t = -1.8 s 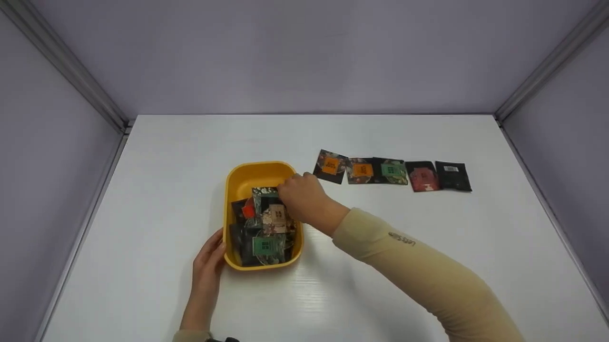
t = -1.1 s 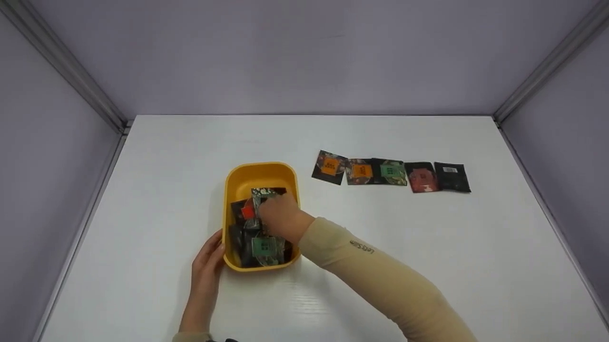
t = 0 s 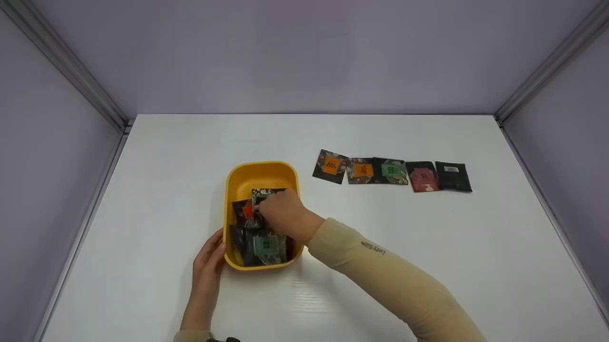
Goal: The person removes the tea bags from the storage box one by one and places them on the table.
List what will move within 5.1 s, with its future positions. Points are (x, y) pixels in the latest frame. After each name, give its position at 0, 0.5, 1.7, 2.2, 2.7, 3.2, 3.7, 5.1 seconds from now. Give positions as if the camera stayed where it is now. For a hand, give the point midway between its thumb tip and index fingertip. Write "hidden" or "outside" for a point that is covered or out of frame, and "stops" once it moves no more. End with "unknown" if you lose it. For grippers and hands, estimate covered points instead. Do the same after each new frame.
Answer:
beige-label tea bag: hidden (281, 194) (329, 196) stops
right hand: (271, 216) (279, 196) (331, 196) (329, 201) (311, 192) (281, 225) (264, 244) (257, 237)

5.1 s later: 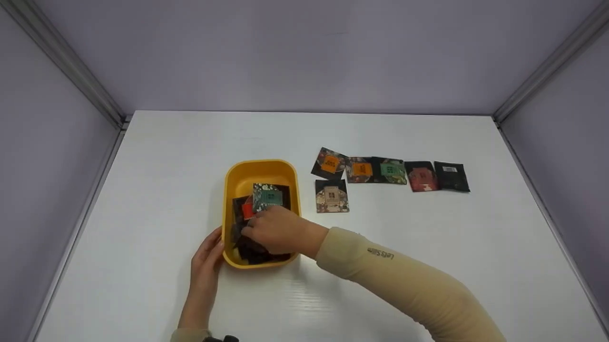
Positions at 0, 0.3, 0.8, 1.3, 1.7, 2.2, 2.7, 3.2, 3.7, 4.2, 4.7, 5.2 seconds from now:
green-label tea bag: hidden (263, 233) (281, 213) (332, 190) (360, 192) (360, 197) (362, 198) stops
right hand: (256, 235) (259, 227) (281, 211) (335, 189) (362, 188) (364, 197) (363, 204) (344, 192) (290, 198) (260, 230) (258, 235) (255, 240)

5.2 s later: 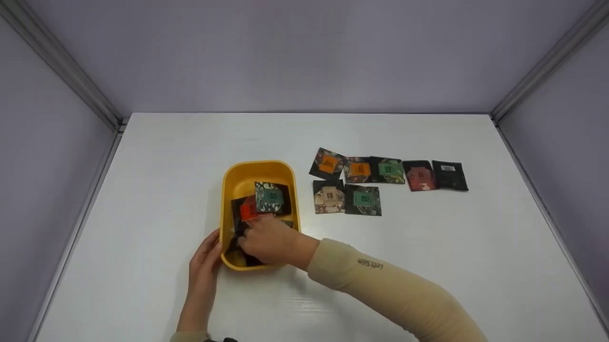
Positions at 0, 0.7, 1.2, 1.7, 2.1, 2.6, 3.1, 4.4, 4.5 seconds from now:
dark green-label tea bag: (259, 234) (271, 229) (303, 222) (352, 211) (381, 203) (396, 196) (396, 201) stops
right hand: (253, 242) (269, 233) (313, 222) (360, 210) (390, 203) (404, 195) (399, 204) (324, 210) (313, 208)

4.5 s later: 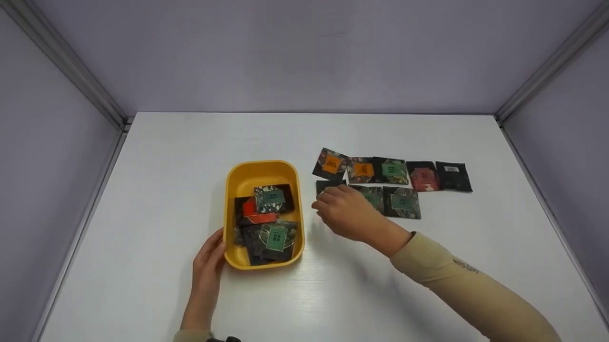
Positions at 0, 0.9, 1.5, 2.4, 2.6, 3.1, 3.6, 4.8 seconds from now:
teal-label floral tea bag: (273, 199) (263, 202) (262, 198) (262, 192) (270, 189) (323, 204) (387, 204) (434, 203)
right hand: (316, 207) (264, 199) (267, 206) (267, 195) (272, 192) (327, 203) (391, 203) (432, 210)

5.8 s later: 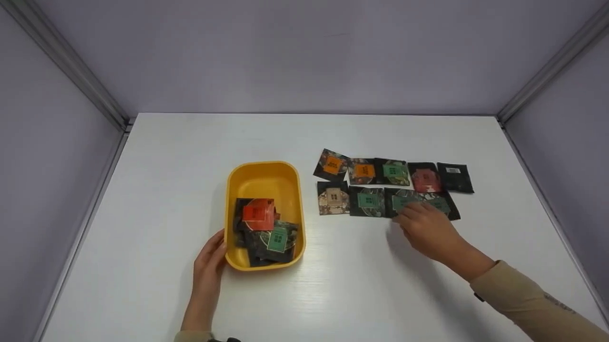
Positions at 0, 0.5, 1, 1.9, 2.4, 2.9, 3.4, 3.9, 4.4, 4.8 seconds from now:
bright red-label tea bag: (256, 214) (256, 214) (256, 214) (248, 217) (245, 217) (249, 214) (270, 215) (324, 223) (404, 211) (438, 203)
right hand: (397, 221) (339, 228) (281, 216) (254, 222) (254, 218) (252, 212) (274, 214) (332, 218) (403, 210) (442, 207)

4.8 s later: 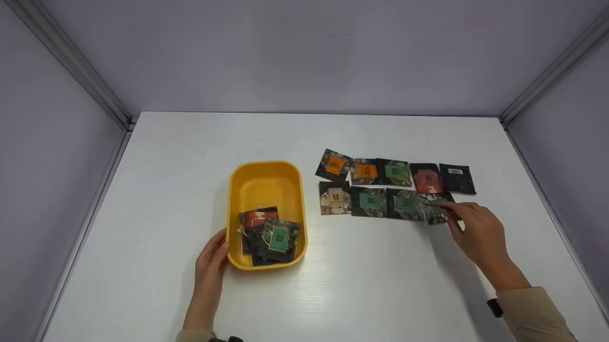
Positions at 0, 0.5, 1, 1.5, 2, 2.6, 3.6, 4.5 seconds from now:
bright red-label tea bag: (441, 204) (473, 205) (473, 204) (473, 210) stops
right hand: (444, 208) (479, 206) (476, 206) (471, 218) (465, 219) (414, 228) (309, 231) (272, 244)

